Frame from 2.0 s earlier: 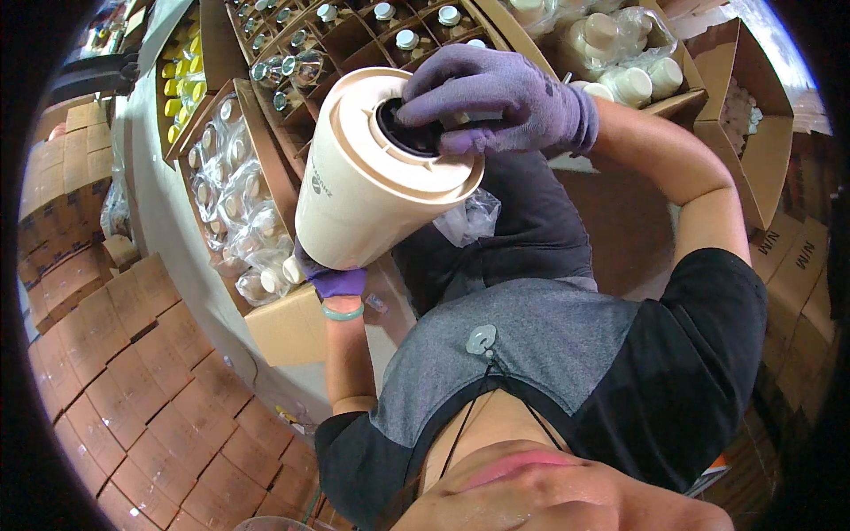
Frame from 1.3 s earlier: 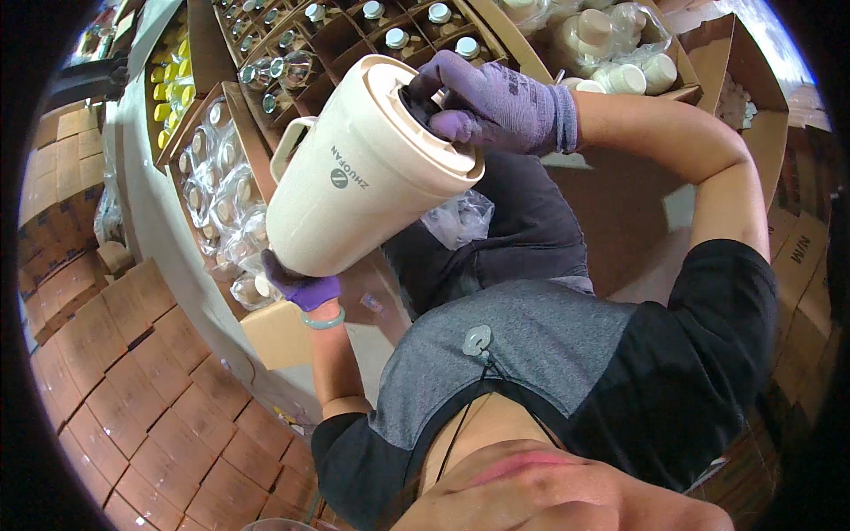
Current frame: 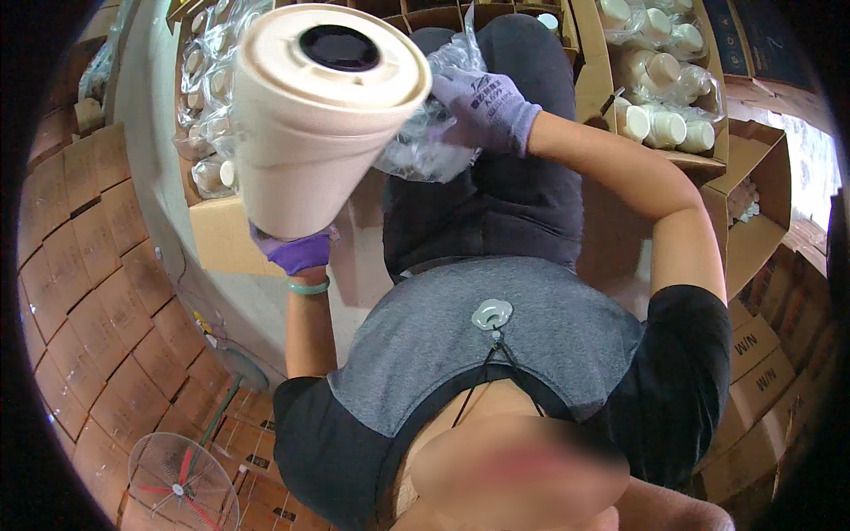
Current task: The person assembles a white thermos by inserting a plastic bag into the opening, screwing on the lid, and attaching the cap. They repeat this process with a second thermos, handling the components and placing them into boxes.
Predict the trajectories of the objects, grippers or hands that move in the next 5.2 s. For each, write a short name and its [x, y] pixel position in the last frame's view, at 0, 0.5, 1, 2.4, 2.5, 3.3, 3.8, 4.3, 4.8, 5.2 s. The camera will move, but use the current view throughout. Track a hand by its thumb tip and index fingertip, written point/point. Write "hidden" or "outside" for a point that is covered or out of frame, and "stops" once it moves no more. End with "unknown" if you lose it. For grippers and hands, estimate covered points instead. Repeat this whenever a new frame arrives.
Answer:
cream thermos with cream cap: [316, 133] [319, 157] [358, 158] outside outside [179, 187] [116, 252] hidden hidden hidden
clear plastic bag: [432, 139] [432, 123] [450, 117] outside outside [168, 179] [112, 251] hidden hidden hidden
white thermos with beige cap: hidden hidden hidden [214, 163] [215, 181] [166, 289] [197, 198] outside [439, 38] outside
clear plastic bag: hidden hidden hidden [211, 160] [211, 177] [161, 304] [216, 222] outside outside outside
black screw plug: [339, 48] [343, 80] [420, 96] hidden hidden hidden hidden hidden hidden hidden
left hand: [264, 211]/[263, 191] [288, 220]/[282, 207] [316, 215]/[293, 204] [226, 154]/[205, 169] [220, 175]/[208, 181] [136, 344]/[134, 340] [146, 270]/[140, 251] unknown
right hand: [427, 122]/[426, 80] [455, 113]/[461, 80] [463, 78]/[458, 70] outside outside [218, 165]/[217, 150] [296, 211]/[250, 188] outside [507, 94]/[520, 20] [447, 139]/[491, 20]

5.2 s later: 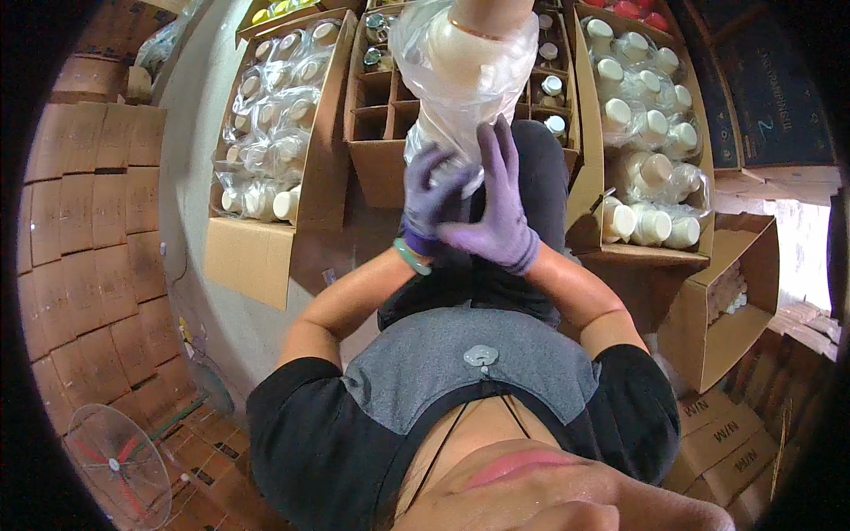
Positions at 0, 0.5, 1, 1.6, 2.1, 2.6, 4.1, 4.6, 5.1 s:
white thermos with beige cap: [465, 73] [464, 137] [452, 132] [374, 128] [418, 182] [468, 205] [483, 249] stops
clear plastic bag: [462, 90] [489, 214] [488, 128] [469, 214] [480, 161] stops
beige threaded thermos base: hidden hidden hidden [454, 76] [505, 165] [554, 207] [484, 153] [503, 135] [511, 139]
left hand: [466, 192]/[466, 166] [340, 134]/[367, 106] [348, 166]/[341, 120] [284, 203]/[262, 160] [298, 195]/[323, 183] [369, 234]/[355, 177] [436, 169]/[448, 146] [475, 147]/[460, 86] [482, 162]/[505, 123]
right hand: [442, 218]/[489, 125] [494, 193]/[494, 157] [492, 189]/[498, 171] [507, 253]/[488, 229] [515, 229]/[502, 95] [558, 253]/[568, 143] [508, 210]/[506, 118] [494, 211]/[521, 95] [538, 141]/[497, 90]

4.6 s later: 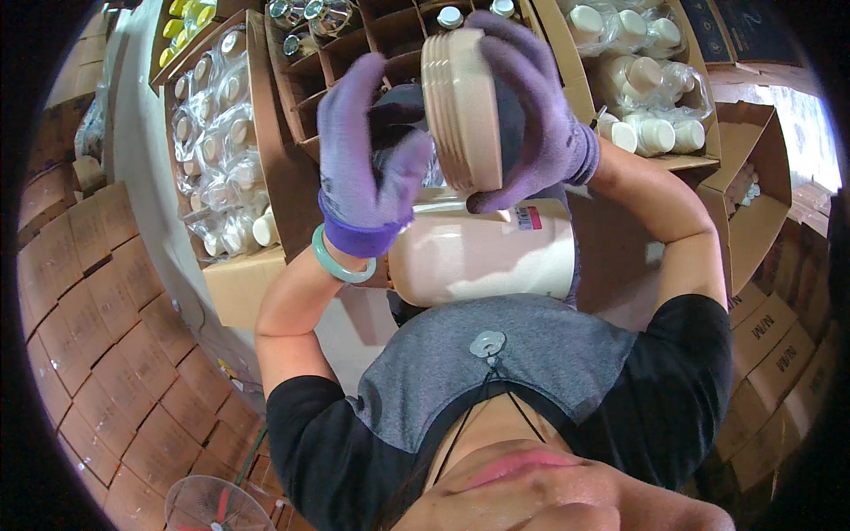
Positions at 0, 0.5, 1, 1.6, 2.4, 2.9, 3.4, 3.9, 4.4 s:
beige threaded thermos base: [462, 112] [474, 113] [486, 108] [467, 114] [489, 92] [483, 94] [419, 70] [449, 73] [413, 110]
black screw plug: hidden [451, 128] [466, 120] [453, 108] [433, 91] [436, 87] [439, 66] [399, 68] hidden
left hand: [431, 141]/[384, 65] [447, 149]/[460, 96] [457, 147]/[474, 80] [466, 158]/[424, 58] [462, 137]/[437, 41] [453, 115]/[437, 27] [423, 74]/[419, 25] [427, 97]/[383, 24] [383, 77]/[411, 64]
right hand: [480, 202]/[471, 55] [513, 116]/[437, 49] [511, 87]/[447, 58] [468, 177]/[493, 50] [489, 203]/outside [489, 114]/outside [454, 127]/[411, 32] [503, 112]/[405, 31] [456, 151]/[392, 67]

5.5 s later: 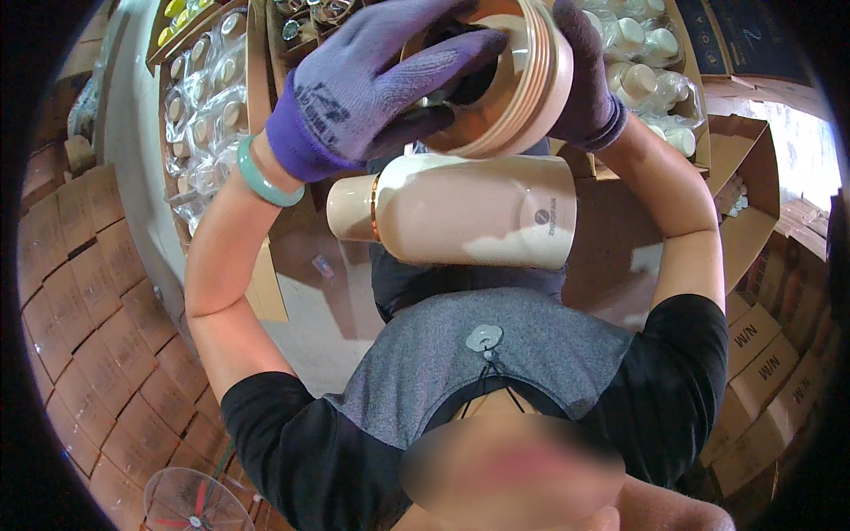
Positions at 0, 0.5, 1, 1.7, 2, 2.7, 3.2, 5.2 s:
beige threaded thermos base: [502, 77] [436, 76] [493, 44] [518, 60] [503, 65] [517, 51] [474, 71] [509, 6]
black screw plug: [465, 64] [382, 95] [366, 21] [449, 48] [441, 43] [449, 39] hidden outside
left hand: [445, 95]/[486, 29] [408, 75]/[420, 43] [392, 53]/outside [466, 91]/outside [469, 68]/[444, 17] [470, 65]/outside [396, 61]/[396, 18] [465, 9]/outside
right hand: [516, 91]/[461, 18] [460, 131]/[448, 12] [511, 79]/outside [524, 149]/outside [501, 150]/outside [507, 95]/outside [535, 53]/outside [507, 4]/outside

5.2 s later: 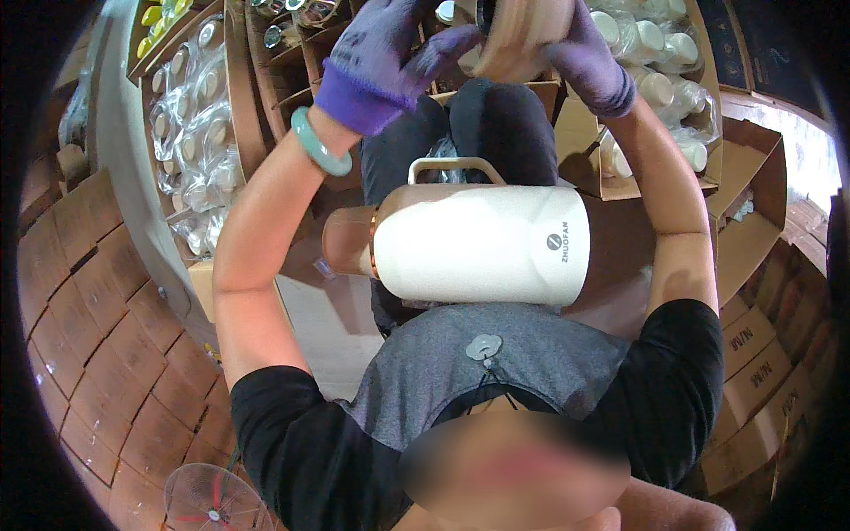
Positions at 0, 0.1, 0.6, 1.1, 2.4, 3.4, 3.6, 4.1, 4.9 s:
white thermos with beige cap: [469, 244] [469, 244] [469, 244] [469, 244] [455, 216] [464, 223] [445, 206] [389, 174] [410, 201]
beige threaded thermos base: [521, 33] [523, 33] [502, 16] [503, 14] [503, 14] [503, 14] [503, 14] [501, 13] [513, 208]
black screw plug: [485, 13] [489, 9] [505, 16] [507, 11] [507, 11] [507, 11] [507, 11] [517, 47] [541, 223]
silver glass thermos liner: hidden hidden hidden [364, 9] [563, 186] hidden hidden [437, 161] hidden
left hand: [465, 43]/outside [468, 28]/outside [450, 20]/[456, 5] [263, 38]/[281, 43] [375, 275]/[351, 214] [339, 266]/[313, 203] [325, 246]/[311, 193] [289, 222]/[300, 203] [281, 214]/[298, 186]
right hand: [520, 35]/outside [523, 43]/outside [495, 41]/outside [492, 54]/[502, 5] [553, 235]/[555, 160] [541, 210]/[537, 193] [527, 161]/[528, 156] [489, 20]/outside [534, 251]/[503, 150]

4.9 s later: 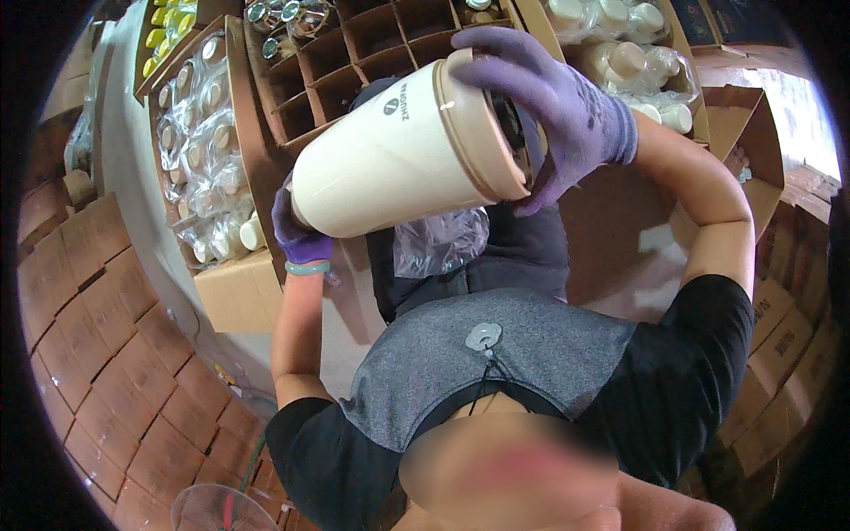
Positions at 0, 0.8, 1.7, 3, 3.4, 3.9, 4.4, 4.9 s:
white thermos with beige cap: [396, 153] [386, 142] [415, 124] [436, 126] [453, 136] [432, 132] [400, 147] [407, 147]
beige threaded thermos base: [485, 126] [458, 102] [564, 97] [575, 118] [591, 135] [573, 115] [424, 98] [456, 97]
black screw plug: [507, 122] [506, 102] hidden hidden hidden hidden [553, 121] [571, 122]
left hand: [280, 195]/[297, 170] [299, 195]/[288, 177] [204, 210]/[230, 158] [224, 183]/[226, 133] [280, 188]/[237, 150] [216, 195]/[246, 157] [332, 200]/[297, 174] [265, 208]/[264, 180]
right hand: [519, 182]/[458, 59] [541, 113]/[516, 97] [573, 138]/[546, 10] [533, 135]/[566, 33] [596, 164]/[572, 36] [553, 137]/[571, 23] [547, 152]/[533, 59] [559, 134]/[538, 58]

